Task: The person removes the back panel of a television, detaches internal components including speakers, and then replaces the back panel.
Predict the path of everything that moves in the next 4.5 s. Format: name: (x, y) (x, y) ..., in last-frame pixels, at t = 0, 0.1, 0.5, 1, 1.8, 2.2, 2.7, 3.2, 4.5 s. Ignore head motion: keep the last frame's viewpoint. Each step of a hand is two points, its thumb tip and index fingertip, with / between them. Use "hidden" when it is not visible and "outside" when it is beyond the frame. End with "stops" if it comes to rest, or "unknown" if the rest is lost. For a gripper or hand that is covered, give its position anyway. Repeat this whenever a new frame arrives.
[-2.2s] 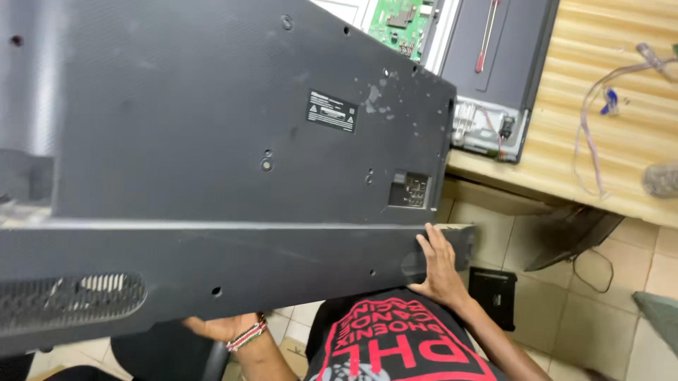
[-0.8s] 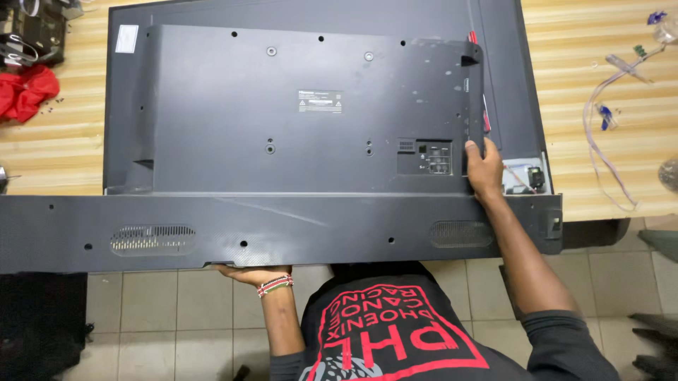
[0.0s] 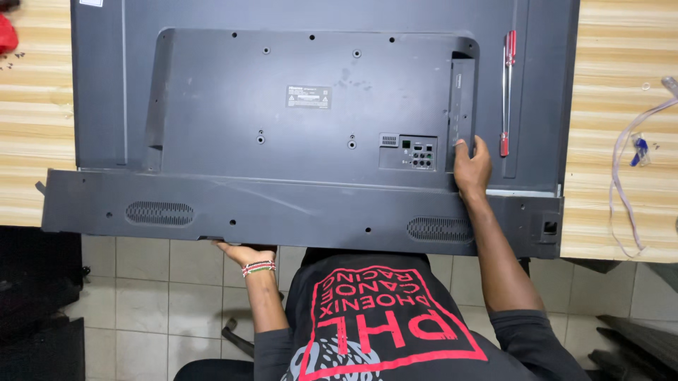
dark gray plastic TV back panel: (306, 143) (308, 143) (309, 140) (320, 139) (311, 126) (311, 134) (316, 137) (317, 138) (326, 136)
left hand: (208, 231)/(226, 219) (210, 231)/(231, 221) (214, 229)/(245, 222) (235, 227)/(265, 224) (216, 220)/(241, 214) (216, 233)/(244, 226) (236, 231)/(262, 225) (237, 232)/(266, 229) (208, 144)/(184, 148)
right hand: (463, 142)/(471, 136) (461, 145)/(474, 138) (456, 148)/(477, 135) (462, 147)/(484, 141) (459, 140)/(481, 137) (462, 142)/(481, 139) (460, 137)/(485, 129) (462, 138)/(483, 128) (471, 179)/(484, 166)

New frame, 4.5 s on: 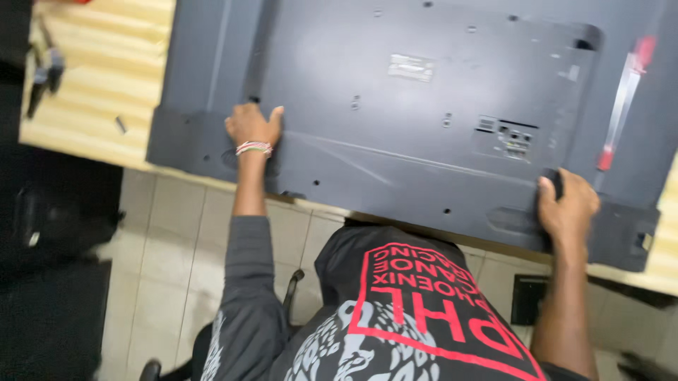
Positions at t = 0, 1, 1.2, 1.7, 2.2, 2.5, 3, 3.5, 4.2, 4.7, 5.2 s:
left hand: (279, 109)/(254, 109) (259, 80)/(228, 93) (262, 77)/(241, 111) (259, 84)/(237, 110) (258, 88)/(231, 98) (262, 87)/(237, 107) (258, 85)/(232, 94) (259, 86)/(233, 94) (259, 85)/(234, 94) (255, 81)/(230, 102) (260, 84)/(231, 94)
right hand: (545, 182)/(560, 170) (656, 241)/(660, 249) (651, 236)/(652, 246) (654, 238)/(647, 246) (642, 237)/(648, 245) (643, 235)/(648, 244) (641, 235)/(649, 244) (642, 236)/(650, 244) (639, 236)/(645, 243) (651, 239)/(652, 240) (642, 238)/(651, 244)

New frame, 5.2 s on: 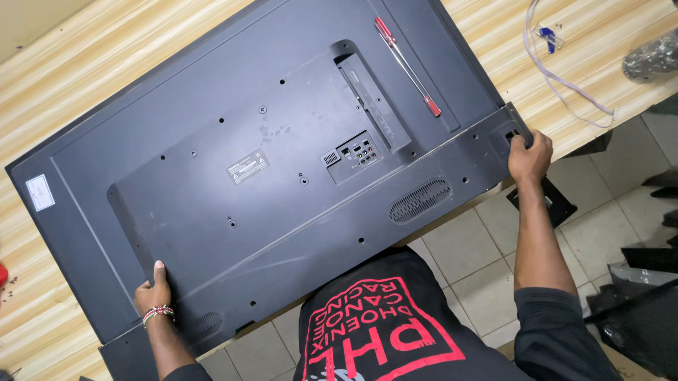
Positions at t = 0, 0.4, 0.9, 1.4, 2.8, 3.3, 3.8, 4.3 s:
dark gray plastic TV back panel: (269, 203) (268, 202) (268, 203) (269, 204) (267, 203) (264, 200) (285, 228) (281, 218)
left hand: (160, 262)/(149, 283) (158, 265)/(149, 285) (158, 266)/(148, 282) (159, 266)/(149, 282) (150, 279)/(161, 302) (136, 273)/(150, 302) (171, 301)/(182, 321) (163, 294)/(170, 307)
right hand: (519, 134)/(532, 130) (516, 133)/(530, 130) (518, 127)/(527, 132) (520, 128)/(526, 132) (389, 127)/(409, 128) (404, 120)/(413, 126) (413, 152)/(418, 158) (406, 144)/(416, 148)

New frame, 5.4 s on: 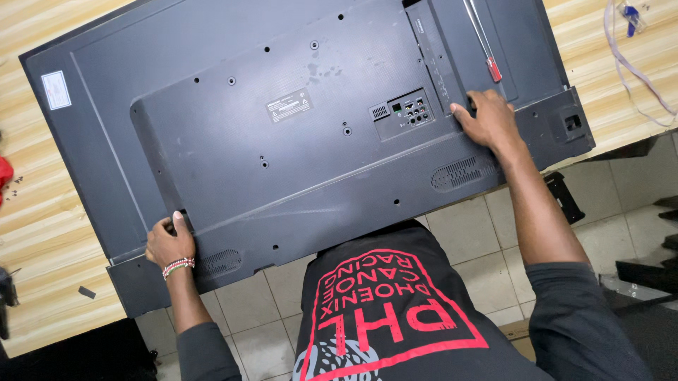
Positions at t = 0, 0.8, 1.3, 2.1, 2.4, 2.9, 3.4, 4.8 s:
dark gray plastic TV back panel: (306, 148) (306, 150) (302, 151) (306, 150) (305, 151) (305, 150) (305, 157) (345, 195)
left hand: (176, 213)/(169, 222) (201, 310)/(169, 241) (184, 312)/(160, 245) (191, 308)/(172, 240) (191, 301)/(172, 238) (193, 300)/(170, 238) (208, 299)/(156, 262) (348, 236)/(343, 235)
right hand: (452, 107)/(468, 95) (495, 191)/(475, 126) (506, 194)/(475, 124) (507, 193)/(473, 125) (502, 195)/(472, 126) (501, 194)/(471, 126) (500, 196)/(474, 127) (498, 259)/(493, 250)

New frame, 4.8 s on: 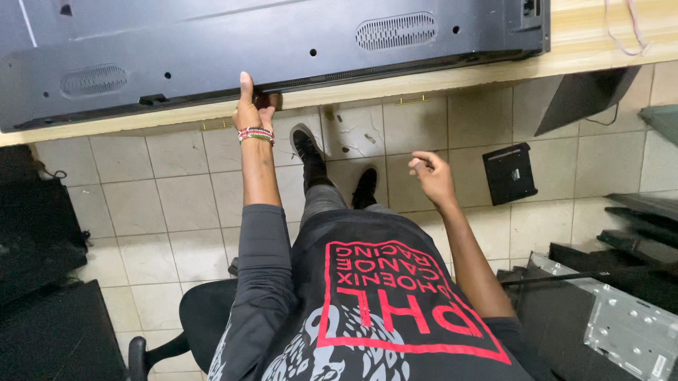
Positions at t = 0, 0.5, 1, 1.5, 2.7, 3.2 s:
dark gray plastic TV back panel: (254, 26) (236, 8) outside outside outside outside
left hand: (245, 72)/(252, 89) (210, 73)/(228, 91) (191, 74)/(213, 90) (178, 74)/(187, 79) (131, 54)/(162, 86) (170, 66)/(194, 85)
right hand: (414, 162)/(413, 154) (424, 57)/(414, 73) (423, 41)/(428, 45) (417, 46)/(420, 54) (487, 30)/(480, 38) (409, 40)/(400, 59)

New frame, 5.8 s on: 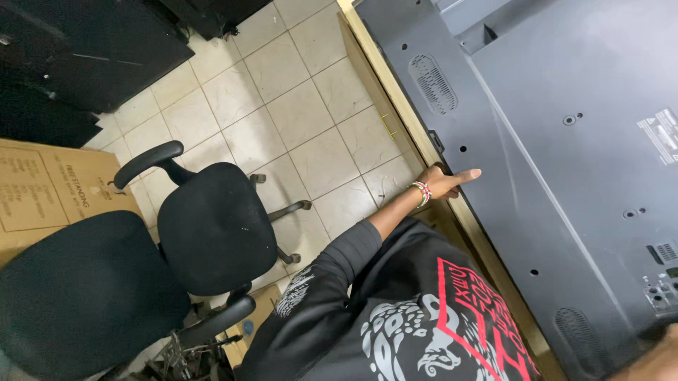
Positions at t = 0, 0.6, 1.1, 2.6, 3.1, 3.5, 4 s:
dark gray plastic TV back panel: (593, 173) (579, 172) (584, 169) outside outside outside outside
left hand: (477, 177)/(455, 188) (473, 173)/(448, 183) (474, 162)/(449, 188) (531, 152)/(496, 165) (616, 96)/(566, 123) (555, 136)/(570, 109) (440, 48)/(423, 59)

